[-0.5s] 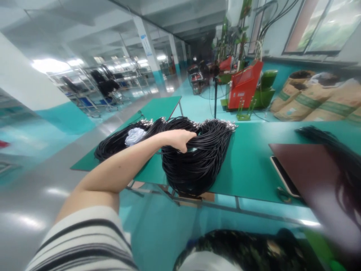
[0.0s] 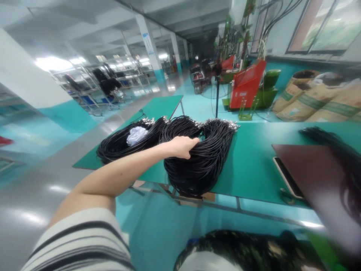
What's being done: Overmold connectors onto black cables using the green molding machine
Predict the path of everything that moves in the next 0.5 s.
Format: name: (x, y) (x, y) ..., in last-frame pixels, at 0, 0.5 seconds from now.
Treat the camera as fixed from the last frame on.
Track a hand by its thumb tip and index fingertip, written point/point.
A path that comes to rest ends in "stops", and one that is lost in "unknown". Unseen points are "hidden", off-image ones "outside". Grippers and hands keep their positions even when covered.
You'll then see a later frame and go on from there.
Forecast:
large bundle of black cables with metal ends: (186, 142) (196, 121)
left hand: (189, 156)/(196, 147) (190, 128)/(197, 123)

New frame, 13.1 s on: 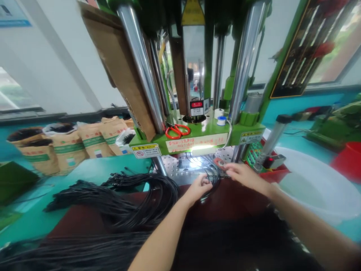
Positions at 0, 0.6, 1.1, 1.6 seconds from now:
small bunch of black cables: (212, 179) (212, 172) (221, 187) (212, 215)
left hand: (213, 185)/(210, 176) (215, 188)/(212, 178) (213, 174)/(225, 177) (222, 216)/(227, 227)

